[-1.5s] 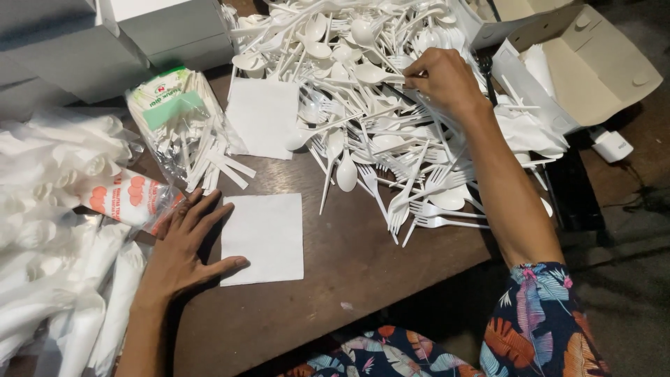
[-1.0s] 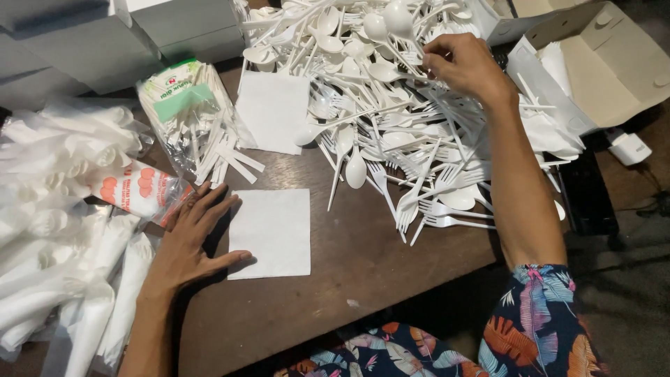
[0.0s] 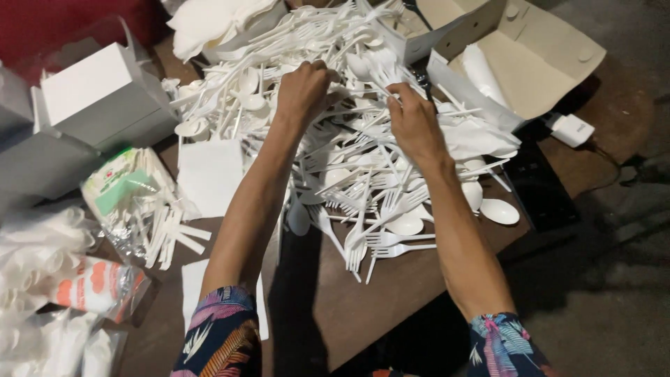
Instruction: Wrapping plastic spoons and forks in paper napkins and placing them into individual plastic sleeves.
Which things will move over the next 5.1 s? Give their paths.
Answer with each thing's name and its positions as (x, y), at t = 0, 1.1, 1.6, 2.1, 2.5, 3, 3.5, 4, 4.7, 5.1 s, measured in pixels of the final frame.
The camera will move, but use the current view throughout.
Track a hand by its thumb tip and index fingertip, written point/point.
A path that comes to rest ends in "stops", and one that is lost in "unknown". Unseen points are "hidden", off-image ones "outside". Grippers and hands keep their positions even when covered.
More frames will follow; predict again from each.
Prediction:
white plastic spoon: (392, 75) (366, 92) (241, 158) (179, 335) (179, 352) (184, 352) (182, 354) (177, 360) (177, 360) (188, 356)
white plastic fork: hidden (226, 116) (101, 267) (131, 288) (160, 283) (172, 286) (163, 297) (172, 302) (217, 324) (220, 326)
left hand: (338, 96)/(336, 81) (201, 140)/(201, 117) (90, 305)/(64, 286) (124, 318)/(107, 310) (143, 315)/(136, 299) (154, 318)/(147, 298) (152, 325)/(135, 307) (169, 326)/(150, 312) (140, 353)/(153, 322) (181, 325)/(170, 305)
right hand: (390, 99)/(388, 92) (400, 80)/(395, 69) (292, 136)/(294, 131) (232, 286)/(216, 285) (228, 305)/(214, 306) (237, 302)/(213, 310) (240, 307)/(215, 313) (216, 270)/(201, 263) (246, 295)/(228, 290) (245, 299)/(225, 299)

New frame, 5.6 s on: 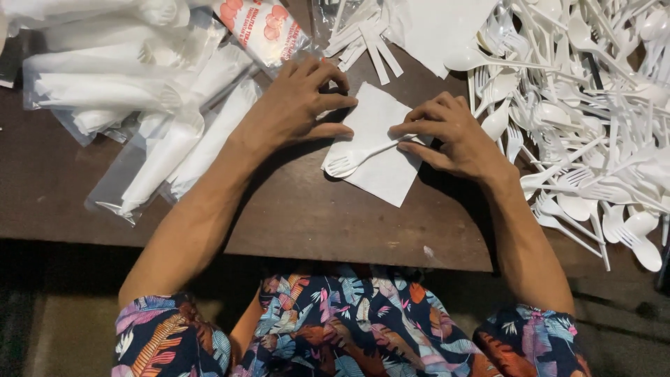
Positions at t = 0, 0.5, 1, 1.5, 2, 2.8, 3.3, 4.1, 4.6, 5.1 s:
white paper napkin: (376, 145) (376, 145) (376, 145) (376, 145) (376, 145) (379, 140) (373, 153) (381, 157) (378, 161) (378, 161)
white plastic spoon: (366, 157) (367, 150) (365, 150) (369, 151) (365, 144) (368, 142) (355, 145) hidden hidden hidden
white plastic fork: (368, 153) (369, 147) (367, 148) (371, 149) (368, 142) (372, 140) (356, 144) hidden hidden hidden
left hand: (350, 136)/(353, 103) (349, 135)/(355, 100) (349, 136)/(355, 98) (350, 133)/(355, 98) (346, 126)/(355, 94) (346, 159)/(331, 137) (356, 109)/(356, 97) (366, 150)/(358, 138) stops
right hand: (404, 151)/(393, 132) (411, 149)/(402, 136) (407, 151)/(397, 137) (407, 151)/(403, 140) (417, 120)/(413, 108) (370, 94)/(369, 85) (396, 131)/(387, 103) (412, 124)/(407, 113) (413, 136)/(416, 136) (389, 148)/(389, 139)

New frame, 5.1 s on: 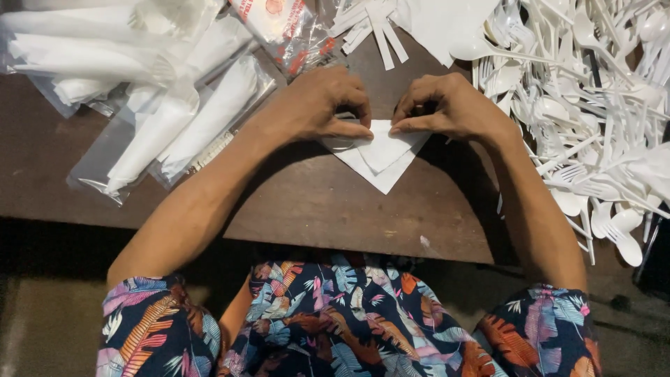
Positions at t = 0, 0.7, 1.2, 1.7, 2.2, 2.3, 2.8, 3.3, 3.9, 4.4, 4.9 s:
white paper napkin: (379, 149) (379, 150) (373, 101) (370, 106) (382, 90) (389, 82) (401, 69) (404, 82) (402, 90) (391, 81) (361, 38)
white plastic spoon: hidden hidden (367, 71) (365, 63) (392, 41) (409, 27) (425, 13) (399, 30) (385, 33) (359, 23) outside
white plastic fork: hidden hidden (371, 75) (366, 68) (393, 46) (410, 32) (425, 18) (400, 37) (386, 38) (361, 27) outside
left hand: (366, 138)/(357, 123) (368, 142)/(359, 123) (381, 95)/(381, 44) (392, 100)/(387, 79) (391, 108)/(387, 79) (387, 102)/(385, 78) (389, 86)/(375, 83) (404, 109)/(401, 84) (398, 96)/(381, 53) (388, 71)/(382, 68) (358, 34)/(351, 37)
right hand: (394, 135)/(394, 125) (391, 142)/(394, 121) (400, 110)/(405, 101) (388, 117)/(391, 106) (396, 107)/(399, 107) (406, 98)/(409, 96) (412, 82)/(418, 85) (396, 95)/(400, 91) (390, 114)/(392, 95) (426, 80)/(411, 107) (387, 105)/(383, 94)

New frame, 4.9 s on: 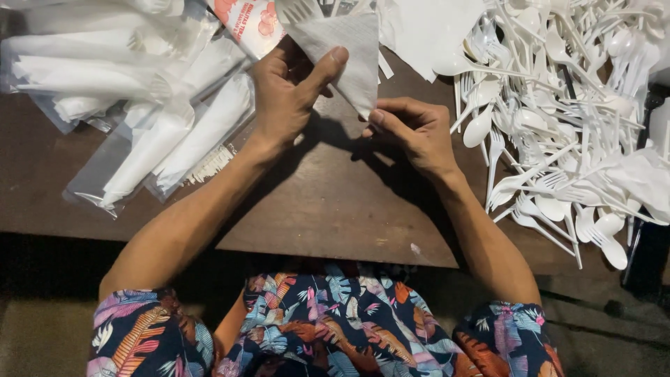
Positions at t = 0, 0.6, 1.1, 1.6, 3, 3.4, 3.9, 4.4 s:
white paper napkin: (343, 57) (365, 84) (364, 100) (368, 100) (403, 140) (398, 139) (380, 144) (374, 148)
white plastic spoon: (300, 15) (342, 44) (361, 59) (372, 55) hidden hidden hidden hidden
white plastic fork: (303, 17) (344, 48) (362, 66) (373, 60) hidden hidden hidden hidden
left hand: (340, 53)/(335, 56) (369, 91)/(366, 75) (377, 101)/(366, 79) (376, 100)/(353, 61) (387, 156)/(385, 144) (390, 159)/(385, 146) (372, 135)/(362, 122) (282, 44)/(273, 49)
right hand: (372, 118)/(367, 108) (369, 112)/(383, 91) (367, 122)/(375, 95) (367, 119)/(379, 90) (420, 135)/(429, 116) (409, 139)/(411, 131) (403, 141)/(403, 130) (311, 70)/(299, 52)

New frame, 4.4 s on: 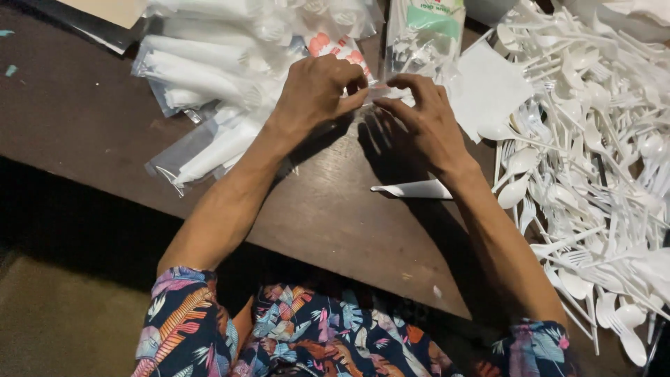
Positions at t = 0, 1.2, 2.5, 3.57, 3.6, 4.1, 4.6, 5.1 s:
clear plastic sleeve: hidden hidden hidden (362, 77) (364, 75) (413, 56) (440, 61) (415, 49)
red and white printed packet of sleeves: (343, 57) (339, 47) (354, 55) (359, 61) (361, 59) (360, 58) (418, 47) (418, 47)
left hand: (364, 87)/(355, 90) (324, 93)/(343, 69) (335, 81)/(342, 71) (334, 77)/(347, 71) (334, 77)/(347, 70) (336, 80)/(342, 70) (411, 98)/(411, 46) (364, 44)/(363, 45)
right hand: (384, 113)/(378, 96) (361, 90)/(366, 89) (368, 86)/(372, 79) (371, 85)/(373, 79) (374, 85)/(374, 78) (449, 39)/(445, 42) (485, 13)/(487, 9) (456, 29)/(457, 23)

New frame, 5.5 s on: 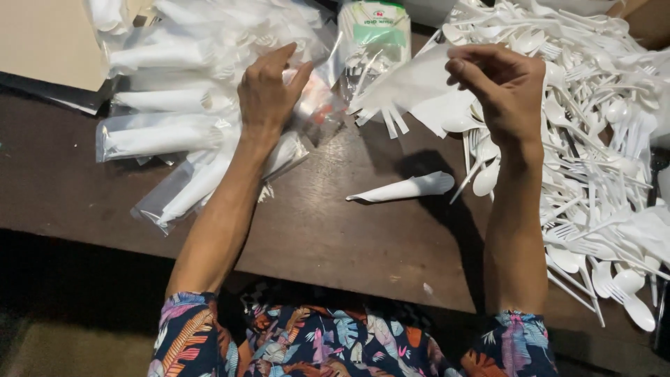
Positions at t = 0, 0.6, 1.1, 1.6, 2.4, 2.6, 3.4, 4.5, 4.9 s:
clear plastic sleeve: (408, 82) (398, 104) (409, 102) (402, 105) (404, 100) (412, 100) (426, 112) (417, 103) (412, 107)
left hand: (312, 63)/(298, 47) (421, 106)/(413, 94) (416, 87)/(425, 77) (415, 100)/(421, 89) (415, 160)/(453, 47) (415, 129)/(446, 69) (411, 141)/(457, 78) (405, 90)/(404, 95) (383, 97)/(409, 100)
right hand: (449, 64)/(452, 51) (431, 84)/(442, 49) (474, 66)/(482, 40) (477, 83)/(452, 100) (444, 99)/(435, 75) (441, 106)/(428, 80) (420, 125)/(421, 112) (462, 129)/(461, 116) (418, 187)/(412, 177)

